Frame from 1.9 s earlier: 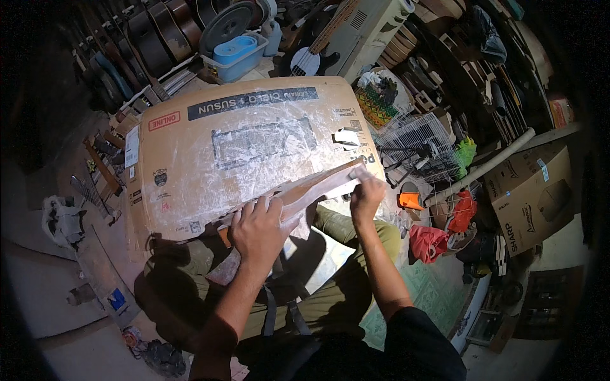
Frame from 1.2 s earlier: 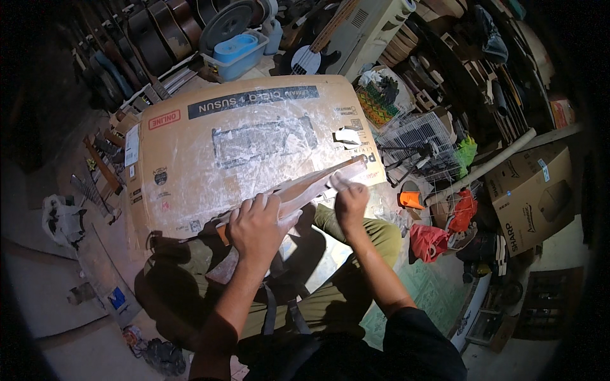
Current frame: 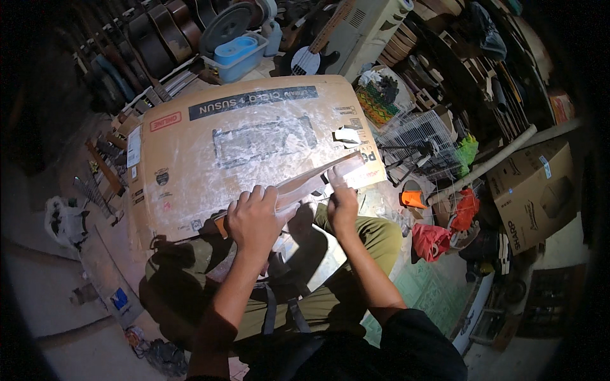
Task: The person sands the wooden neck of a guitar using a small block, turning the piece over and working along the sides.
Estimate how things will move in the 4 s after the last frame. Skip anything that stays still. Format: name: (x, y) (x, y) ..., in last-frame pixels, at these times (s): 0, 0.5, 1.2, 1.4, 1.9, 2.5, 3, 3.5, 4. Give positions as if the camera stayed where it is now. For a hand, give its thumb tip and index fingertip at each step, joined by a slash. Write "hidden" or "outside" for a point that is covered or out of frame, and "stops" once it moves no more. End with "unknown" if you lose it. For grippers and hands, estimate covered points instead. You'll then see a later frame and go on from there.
grey sandpaper sheet: (333, 175) (307, 199) (329, 177) (326, 176) (348, 161) (336, 164) (337, 161) (335, 161) (324, 174)
left hand: (286, 211)/(270, 198) (279, 211)/(269, 198) (273, 195)/(259, 186) (276, 196)/(254, 189) (276, 199)/(258, 188) (277, 197)/(259, 190) (279, 197)/(258, 188) (277, 204)/(261, 195) (287, 215)/(270, 206)
right hand: (325, 198)/(323, 181) (309, 215)/(297, 193) (334, 204)/(328, 178) (333, 207)/(323, 178) (344, 184)/(339, 164) (341, 181)/(332, 163) (342, 178)/(334, 161) (342, 180)/(332, 162) (334, 190)/(319, 176)

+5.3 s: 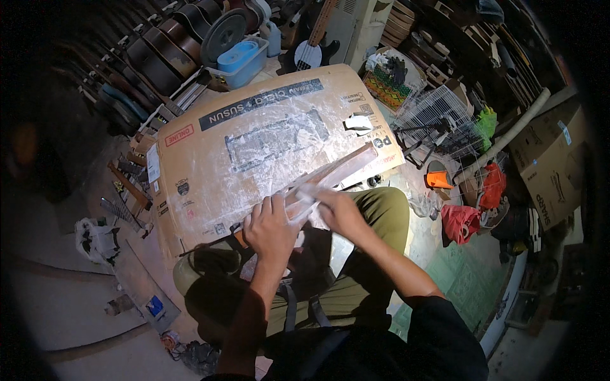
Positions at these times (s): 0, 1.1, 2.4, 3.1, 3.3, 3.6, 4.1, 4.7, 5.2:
dusty wooden guitar piece: (303, 190) (295, 168) (285, 160) (287, 166) (302, 164) (294, 167) (265, 188) (260, 190) (247, 196)
grey sandpaper sheet: (307, 190) (359, 127) (295, 160) (304, 156) (367, 127) (357, 131) (316, 149) (296, 162) (299, 159)
left hand: (299, 214)/(282, 200) (283, 175)/(258, 170) (266, 173)/(244, 160) (271, 180)/(249, 167) (276, 178)/(253, 167) (263, 188)/(239, 177) (330, 219)/(284, 163) (292, 226)/(245, 190) (219, 213)/(183, 196)
right hand: (323, 205)/(308, 188) (351, 153)/(347, 136) (291, 186)/(282, 162) (315, 176)/(303, 154) (364, 146)/(358, 136) (359, 128)/(352, 133) (315, 155)/(307, 154) (296, 171)/(290, 158) (300, 169)/(294, 152)

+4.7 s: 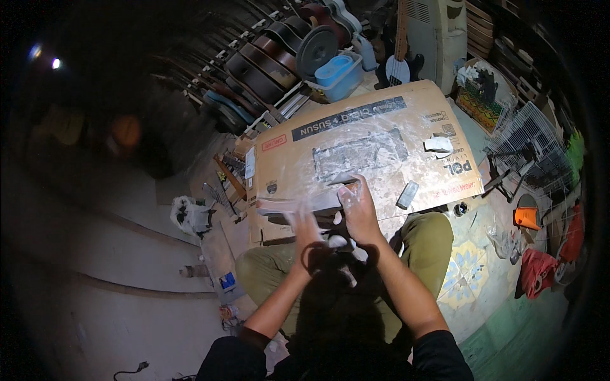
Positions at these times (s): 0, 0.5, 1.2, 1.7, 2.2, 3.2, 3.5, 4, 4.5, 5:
dusty wooden guitar piece: (311, 200) (307, 203) (319, 200) (324, 195) (317, 218) (319, 188) (325, 190) (307, 191) (316, 197) (329, 198)
grey sandpaper sheet: (347, 180) (349, 177) (363, 172) (364, 176) (359, 183) (360, 163) (352, 174) (332, 177) (343, 179) (354, 179)
small grey sanding block: (407, 195) (407, 195) (407, 195) (407, 195) (407, 195) (407, 195) (407, 195) (382, 167) (338, 198) (355, 198)
left hand: (343, 237)/(307, 199) (286, 214)/(260, 195) (343, 235)/(316, 198) (338, 216)/(311, 188) (351, 234)/(345, 209) (330, 161)/(316, 140) (329, 172)/(321, 161) (310, 176)/(297, 165) (320, 173)/(303, 166) (334, 179)/(319, 173)
right hand: (343, 188)/(344, 176) (346, 187)/(347, 171) (370, 177)/(361, 170) (371, 179)/(359, 176) (370, 189)/(362, 185) (370, 174)/(365, 165) (370, 163)/(360, 163) (380, 176)/(381, 170) (344, 196)/(341, 164) (379, 182)/(352, 162)

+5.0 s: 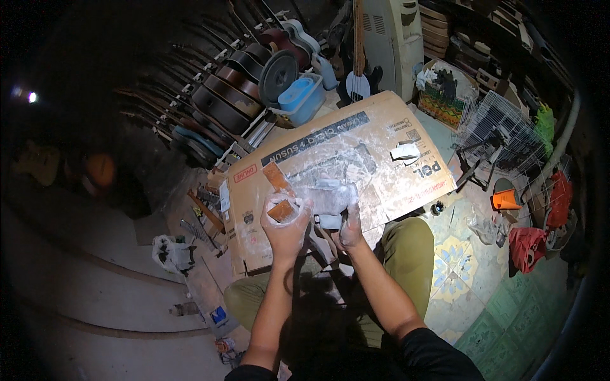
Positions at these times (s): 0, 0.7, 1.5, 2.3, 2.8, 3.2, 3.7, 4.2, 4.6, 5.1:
grey sandpaper sheet: (327, 199) (321, 203) (357, 224) (349, 249) (344, 257) (348, 225) (358, 227) (358, 229) (338, 250) (341, 241)
left hand: (307, 202)/(292, 198) (304, 207)/(287, 200) (337, 219)/(326, 203) (354, 218)/(349, 212) (350, 223)/(345, 218) (353, 227)/(345, 221) (350, 228)/(340, 220) (350, 225)/(339, 216) (349, 222)/(335, 212) (353, 220)/(340, 213)
right hand: (352, 198)/(323, 184) (325, 209)/(320, 189) (343, 233)/(357, 211) (342, 246)/(360, 224) (339, 256)/(349, 236) (341, 240)/(352, 218) (346, 233)/(356, 221) (340, 243)/(355, 225) (340, 245)/(351, 232) (341, 234)/(351, 218)

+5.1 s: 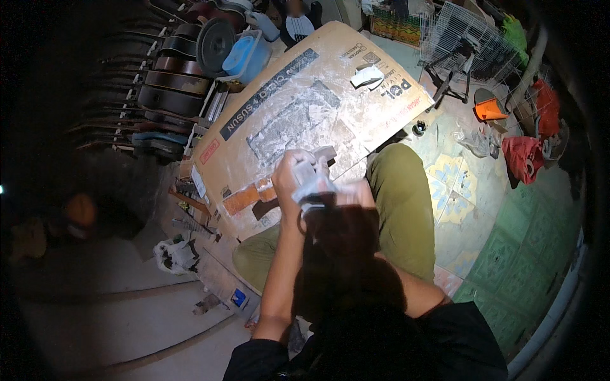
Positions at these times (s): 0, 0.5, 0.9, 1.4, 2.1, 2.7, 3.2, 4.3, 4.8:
dusty wooden guitar piece: (283, 182) (277, 188) (281, 189) (296, 181) (293, 184) (299, 190) (289, 186) (288, 181) (288, 191)
grey sandpaper sheet: (315, 190) (313, 183) (325, 178) (327, 189) (322, 208) (325, 169) (310, 180) (329, 175) (324, 182)
left hand: (322, 164)/(308, 160) (321, 167)/(308, 166) (325, 167)/(308, 166) (322, 170)/(303, 158) (314, 173)/(280, 146) (315, 175)/(293, 149) (304, 168)/(300, 150) (310, 175)/(294, 166) (307, 176)/(298, 173)
right hand: (313, 183)/(321, 162) (306, 179)/(319, 145) (319, 196)/(326, 169) (316, 191)/(329, 163) (311, 205)/(326, 180) (309, 193)/(324, 170) (310, 204)/(315, 184) (318, 188)/(327, 160) (311, 201)/(323, 170)

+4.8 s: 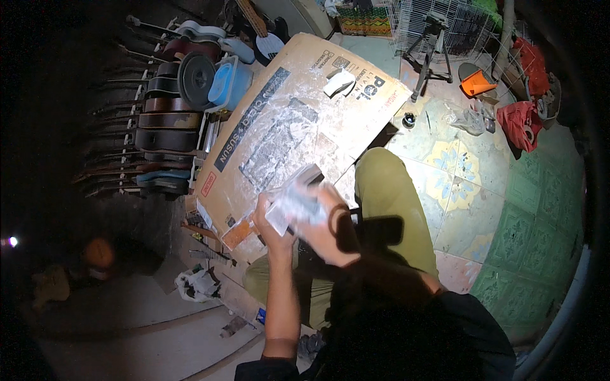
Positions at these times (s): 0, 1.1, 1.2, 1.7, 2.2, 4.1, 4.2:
grey sandpaper sheet: (300, 205) (298, 224) (305, 204) (306, 208) (304, 213) (298, 206) (297, 206)
left hand: (291, 198)/(283, 196) (298, 204)/(284, 198) (300, 204)/(286, 197) (304, 209)/(288, 200) (299, 206)/(286, 201) stops
right hand: (290, 226)/(298, 193) (295, 240)/(308, 211) (295, 234)/(308, 206) (296, 228)/(305, 202) (298, 225)/(306, 202) (297, 232)/(306, 200) (298, 239)/(305, 208)

